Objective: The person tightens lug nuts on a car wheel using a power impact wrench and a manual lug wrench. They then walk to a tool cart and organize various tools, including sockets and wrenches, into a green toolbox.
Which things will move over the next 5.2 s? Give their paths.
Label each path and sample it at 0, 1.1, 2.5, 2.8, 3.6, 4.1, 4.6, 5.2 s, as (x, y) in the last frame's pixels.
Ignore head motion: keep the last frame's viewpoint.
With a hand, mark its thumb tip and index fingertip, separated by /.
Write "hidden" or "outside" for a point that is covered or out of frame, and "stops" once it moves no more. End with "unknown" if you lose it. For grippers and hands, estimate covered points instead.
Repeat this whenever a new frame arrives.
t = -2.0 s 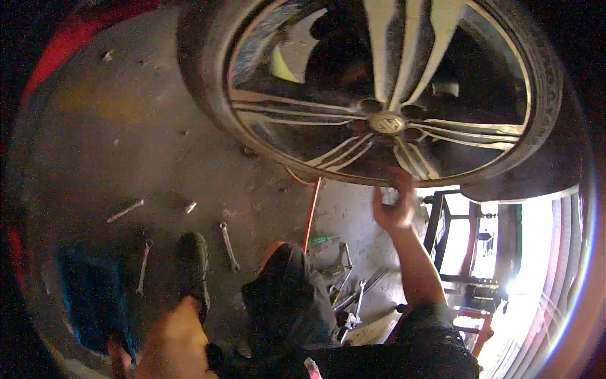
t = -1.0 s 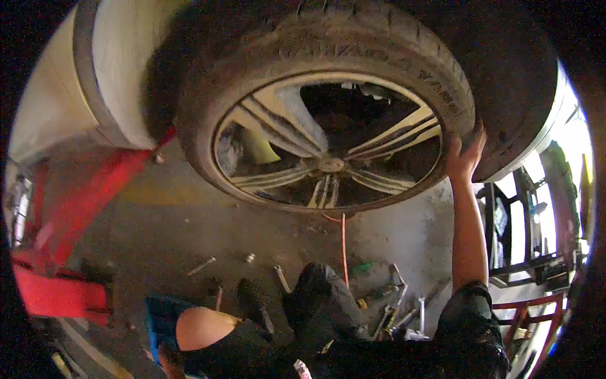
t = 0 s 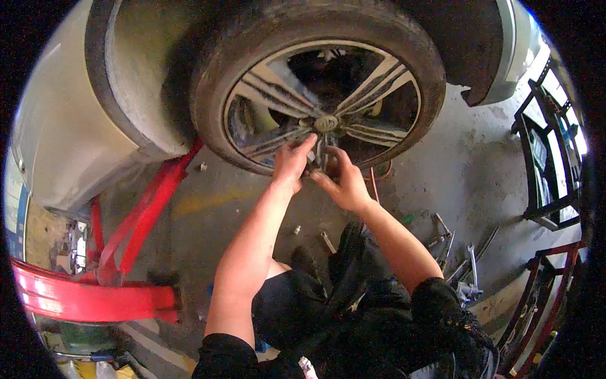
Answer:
handful of metal lug nuts: (311, 159) hidden (317, 157) (307, 158) (304, 173) (307, 171) (308, 161) (310, 166)
metal lug nut: hidden hidden hidden (360, 133) (354, 129) (351, 124) (350, 120) hidden
left hand: (313, 136)/(310, 142) outside (317, 137)/(318, 137) (308, 141)/(306, 140) (308, 156)/(305, 157) (312, 154)/(309, 153) (310, 146)/(312, 144) (312, 153)/(313, 152)
right hand: (317, 177)/(328, 154) outside (320, 167)/(326, 156) (347, 132)/(358, 130) (344, 125)/(358, 125) (345, 122)/(354, 127) (350, 121)/(364, 114) (331, 154)/(337, 147)

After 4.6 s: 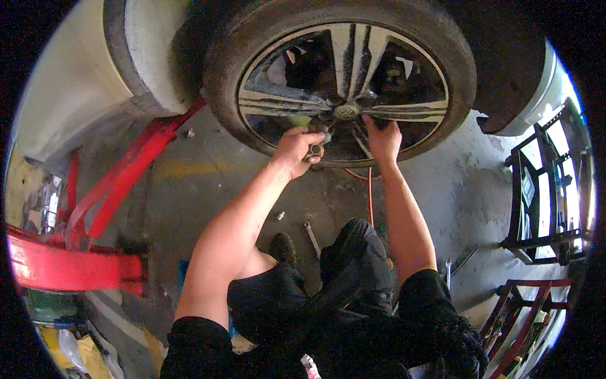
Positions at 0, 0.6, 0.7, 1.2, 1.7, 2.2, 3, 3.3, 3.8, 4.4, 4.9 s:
handful of metal lug nuts: (315, 149) (314, 154) (307, 153) (306, 157) (309, 158) (308, 161) (304, 150) (301, 162) (303, 163) (313, 150) (323, 148)
metal lug nut: hidden (346, 147) (349, 136) (352, 131) (350, 127) (348, 127) (346, 127) (348, 128) (350, 131) hidden hidden
left hand: (320, 134)/(323, 131) (319, 141)/(320, 140) (313, 141)/(312, 140) (311, 142)/(311, 140) (313, 147)/(313, 144) (312, 150)/(312, 148) (310, 153)/(310, 148) (307, 153)/(307, 149) (308, 150)/(308, 147) (318, 133)/(317, 133) (327, 131)/(331, 129)
right hand: (365, 117)/(379, 114) (337, 146)/(344, 140) (340, 135)/(347, 133) (347, 122)/(345, 128) (342, 122)/(346, 131) (342, 123)/(343, 124) (346, 125)/(344, 132) (342, 122)/(347, 125) (343, 124)/(351, 129) (310, 161)/(322, 148) (330, 146)/(341, 136)

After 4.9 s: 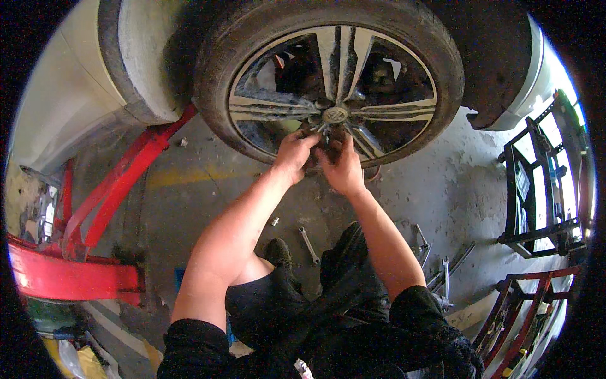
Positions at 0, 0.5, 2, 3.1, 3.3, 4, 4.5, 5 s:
handful of metal lug nuts: (315, 150) (309, 136) (314, 136) (311, 143) (310, 143) (314, 137) (317, 133) (311, 137)
left hand: (319, 133)/(323, 131) (316, 136)/(316, 134) (317, 141)/(318, 137) (313, 147)/(316, 145) (312, 147)/(315, 145) (314, 142)/(317, 142) (321, 136)/(324, 135) (318, 143)/(318, 138)
right hand: (322, 148)/(333, 137) (347, 113)/(363, 110) (355, 104)/(371, 91) (350, 107)/(372, 92) (349, 105)/(371, 92) (349, 104)/(371, 86) (348, 107)/(371, 91) (350, 108)/(371, 98)

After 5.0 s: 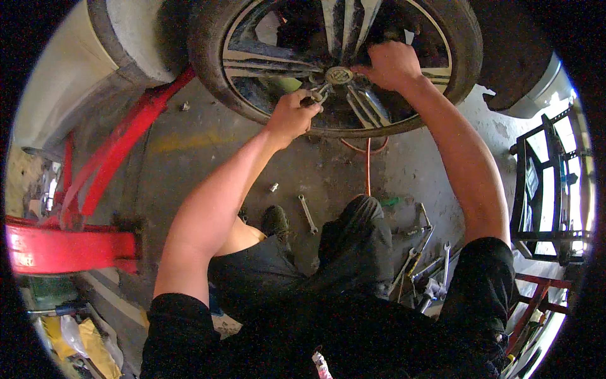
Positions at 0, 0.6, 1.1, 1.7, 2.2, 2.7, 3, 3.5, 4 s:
handful of metal lug nuts: (312, 99) (313, 99) (305, 95) (321, 71) hidden hidden hidden hidden hidden
left hand: (319, 106)/(319, 102) (320, 110)/(319, 102) (317, 97)/(310, 88) (326, 72)/(319, 57) (321, 71)/(320, 55) (323, 66)/(309, 53) (324, 64)/(311, 50) (322, 71)/(317, 55) (321, 75)/(321, 59)

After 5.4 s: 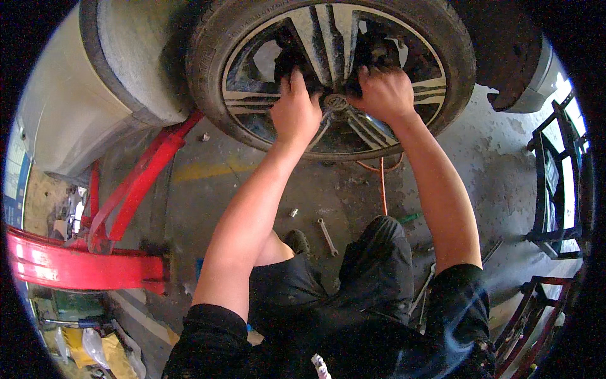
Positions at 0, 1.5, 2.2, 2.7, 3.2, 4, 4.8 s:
handful of metal lug nuts: hidden hidden hidden hidden hidden (296, 104) (309, 122)
left hand: (315, 91)/(301, 77) (321, 93)/(303, 81) (314, 96)/(305, 81) (321, 95)/(305, 76) (318, 100)/(307, 79) (299, 105)/(299, 96) (309, 118)/(312, 113)
right hand: (351, 94)/(368, 76) (348, 95)/(368, 77) (334, 97)/(362, 70) (326, 91)/(362, 70) stops

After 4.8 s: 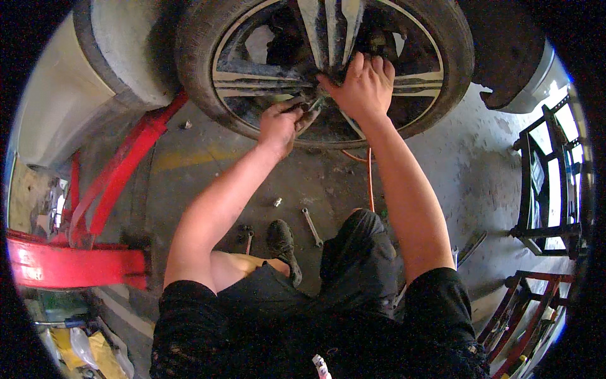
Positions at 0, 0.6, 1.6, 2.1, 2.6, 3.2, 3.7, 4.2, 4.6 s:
handful of metal lug nuts: (299, 109) (307, 102) (314, 104) (320, 106) (320, 108) (322, 106) hidden hidden hidden
left hand: (300, 105)/(303, 101) (316, 96)/(303, 96) (316, 100)/(307, 97) (323, 96)/(313, 98) (322, 98)/(313, 101) (325, 94)/(312, 98) (320, 92)/(307, 97) (332, 91)/(312, 89) (333, 152)/(328, 146)
right hand: (323, 77)/(358, 61) (323, 81)/(357, 61) (336, 80)/(370, 61) (336, 79)/(369, 65) (339, 78)/(368, 63) (337, 78)/(370, 61) (339, 78)/(370, 62) (345, 74)/(380, 54) (338, 78)/(367, 56)

